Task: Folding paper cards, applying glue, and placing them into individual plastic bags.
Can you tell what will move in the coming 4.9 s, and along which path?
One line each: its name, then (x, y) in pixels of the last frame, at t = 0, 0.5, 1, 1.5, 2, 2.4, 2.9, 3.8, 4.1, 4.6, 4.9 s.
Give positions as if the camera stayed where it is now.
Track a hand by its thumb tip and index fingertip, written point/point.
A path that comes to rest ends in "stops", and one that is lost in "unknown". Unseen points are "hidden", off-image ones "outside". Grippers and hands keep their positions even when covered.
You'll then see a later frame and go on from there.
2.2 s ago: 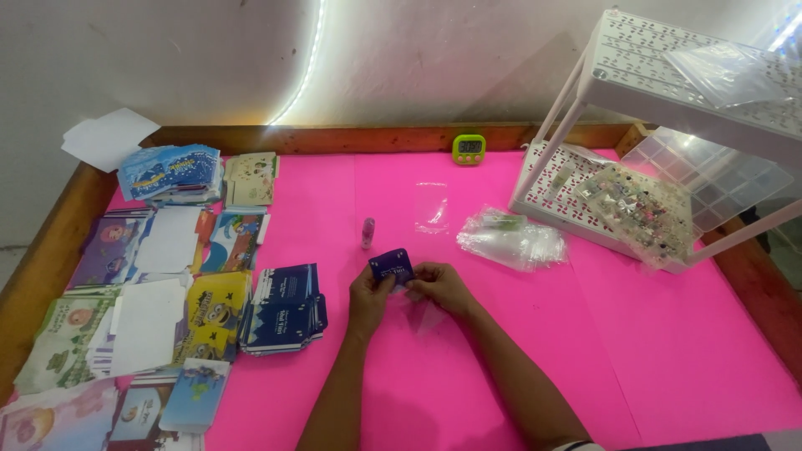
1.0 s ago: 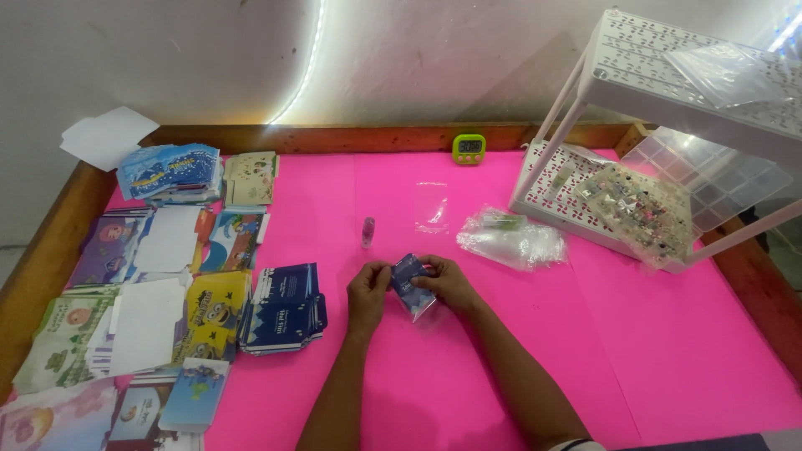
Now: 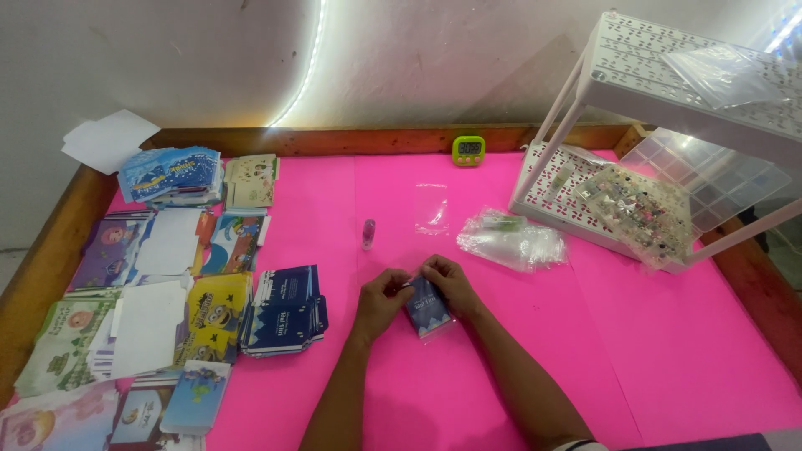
navy blue paper envelope: (426, 304) (430, 311) (420, 302) (423, 253) (388, 190) (372, 185) stops
small clear plastic bag: (429, 308) (430, 311) (420, 302) (423, 251) (389, 185) (371, 182) stops
left hand: (416, 289)/(411, 279) (420, 290)/(418, 284) (407, 283)/(407, 272) (393, 272)/(379, 252) (401, 278)/(403, 268) (400, 277)/(404, 267) (399, 278)/(403, 269) (395, 280)/(400, 276) (396, 288)/(397, 282) (401, 285)/(404, 281) (403, 284)/(406, 280)
right hand: (416, 267)/(417, 270) (418, 267)/(418, 269) (419, 266)/(417, 255) (439, 254)/(443, 253) (399, 200)/(399, 183) (382, 202)/(384, 181) (370, 210)/(372, 199) (421, 246)/(420, 245) (375, 249)/(393, 220) (296, 357)/(283, 317) (305, 349)/(293, 338)

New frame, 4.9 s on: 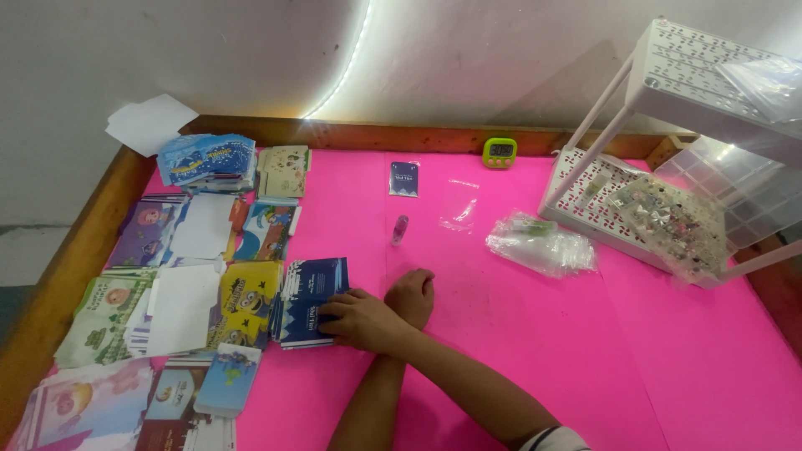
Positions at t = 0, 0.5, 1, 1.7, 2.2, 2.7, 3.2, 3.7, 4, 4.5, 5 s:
navy blue paper envelope with white inside: (315, 301) (313, 293) (388, 265) (403, 282) (406, 274) (407, 268) (407, 269) (416, 297) (415, 300) (407, 292) (407, 293)
left hand: (428, 281)/(431, 277) (425, 282)/(429, 279) (426, 275)/(421, 288) (390, 268)/(391, 266) (433, 292)/(427, 278) (429, 288)/(428, 280) (429, 286)/(428, 289) (405, 275)/(397, 263) (405, 278)/(405, 274) (390, 272)/(396, 267) (401, 268)/(406, 267)
right hand: (330, 340)/(320, 328) (340, 311)/(330, 306) (429, 261)/(432, 251) (439, 264)/(439, 259) (441, 268)/(445, 269) (444, 267)/(446, 271) (447, 257)/(448, 251) (440, 270)/(435, 251) (436, 272)/(428, 260) (434, 271)/(433, 261) (424, 266)/(421, 265)

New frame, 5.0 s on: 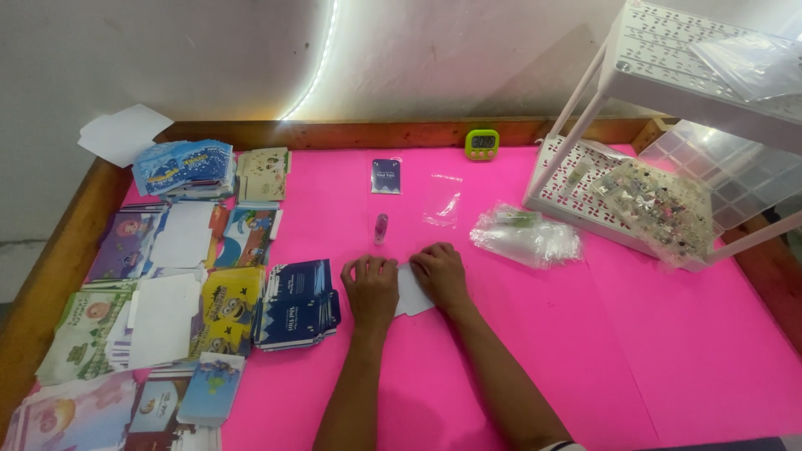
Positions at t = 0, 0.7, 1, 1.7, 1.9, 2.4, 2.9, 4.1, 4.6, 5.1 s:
purple glue stick: (381, 228) (380, 223) (408, 214) (410, 249) (402, 251) (404, 248) (415, 247) (429, 253) stops
left hand: (391, 266)/(396, 264) (393, 273)/(396, 272) (393, 274)/(401, 266) (394, 275)/(392, 274) (393, 275)/(391, 275) (393, 275)/(392, 275) (394, 276)/(392, 275) (404, 277)/(398, 266) stops
right hand: (415, 262)/(412, 261) (377, 229)/(379, 213) (414, 222)/(412, 200) (409, 257)/(422, 236) (404, 257)/(410, 239) (408, 253)/(407, 231) (420, 252)/(415, 230) (428, 258)/(428, 237) (432, 258)/(431, 238) (431, 264)/(431, 246)

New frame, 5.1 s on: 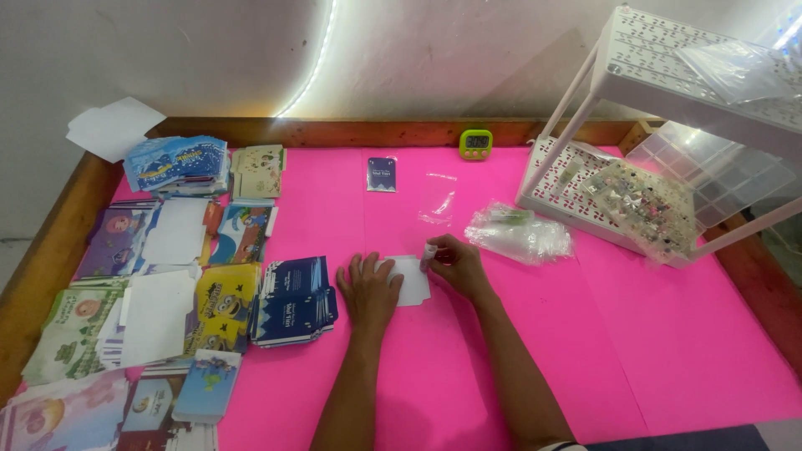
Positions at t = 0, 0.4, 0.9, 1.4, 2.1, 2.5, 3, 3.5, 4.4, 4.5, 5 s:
purple glue stick: (427, 256) (430, 265) (431, 273) (432, 283) (463, 256) stops
left hand: (399, 275)/(393, 263) (399, 275)/(392, 264) (398, 276)/(392, 264) (399, 275)/(392, 263) (399, 273)/(391, 261) (393, 276)/(391, 254) (393, 275)/(392, 263) (392, 278)/(407, 267) (403, 277)/(400, 262) (404, 276)/(398, 262) (402, 283)/(412, 267)
right hand: (425, 262)/(425, 245) (429, 271)/(428, 253) (431, 279)/(430, 262) (433, 289)/(431, 273) (457, 273)/(460, 255) (455, 261)/(462, 247) (457, 261)/(471, 234) (431, 276)/(421, 266) (423, 291)/(433, 266) (416, 297)/(430, 268) (416, 297)/(426, 265)

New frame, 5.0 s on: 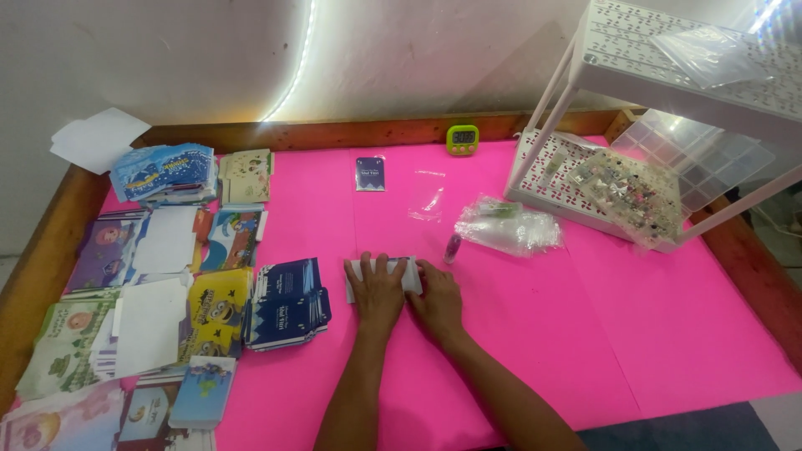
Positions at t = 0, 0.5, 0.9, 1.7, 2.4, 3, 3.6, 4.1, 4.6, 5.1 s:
navy blue paper envelope with white inside: (382, 279) (379, 280) (379, 281) (378, 279) (378, 280) (385, 279) (394, 280) (395, 281) (394, 281) (389, 250)
left hand: (393, 281)/(403, 264) (392, 276)/(405, 263) (391, 280)/(407, 265) (396, 276)/(383, 261) (390, 275)/(379, 263) (361, 260)/(356, 245) (378, 274)/(375, 244) (395, 283)/(386, 251) (389, 277)/(360, 236) (388, 268)/(390, 271)
right hand: (408, 294)/(417, 262) (404, 292)/(409, 268) (420, 291)/(410, 286) (420, 300)/(414, 297) (412, 281)/(401, 274) (398, 292)/(392, 272) (410, 286)/(406, 251) (415, 283)/(411, 251) (413, 285)/(412, 250) (419, 267)/(407, 265)

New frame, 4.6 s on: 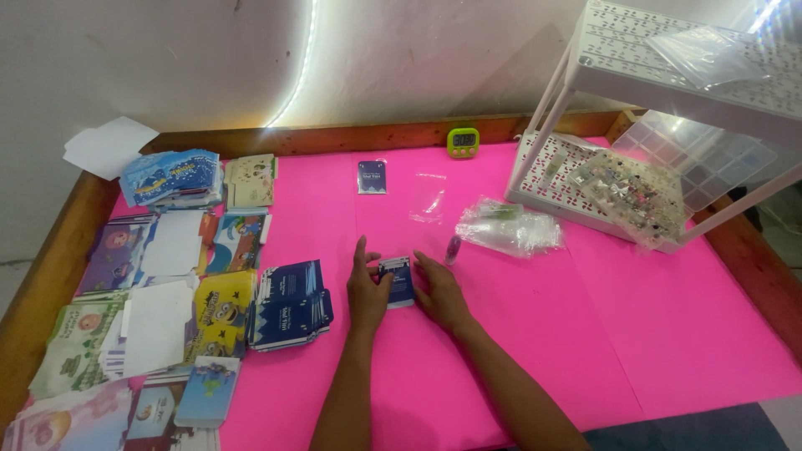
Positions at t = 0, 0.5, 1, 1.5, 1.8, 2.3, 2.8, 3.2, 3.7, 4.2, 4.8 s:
navy blue paper envelope with white inside: (396, 282) (391, 251) (398, 252) (383, 255) (376, 253) (365, 250) (363, 253) (364, 254) (377, 255) (378, 260) (384, 261)
small clear plastic bag: (427, 198) (427, 198) (427, 198) (427, 198) (425, 199) (412, 214) (401, 232) (399, 249) (414, 256) (403, 275) (415, 296)
left hand: (391, 278)/(361, 238) (390, 269)/(392, 272) (374, 271)/(371, 245) (372, 268)/(365, 250) (369, 267)/(361, 252) (366, 266)/(369, 256) (370, 268)/(373, 259) (373, 268)/(377, 262) (403, 267)/(392, 262) (385, 268)/(385, 267) (392, 267)/(389, 267)
right hand: (415, 286)/(414, 252) (421, 268)/(409, 266) (413, 263)/(418, 249) (412, 263)/(408, 240) (400, 244)/(407, 225) (404, 244)/(405, 242) (398, 256)/(401, 254) (396, 267)/(396, 258) (403, 258)/(399, 252) (394, 267)/(391, 261) (414, 277)/(411, 269)

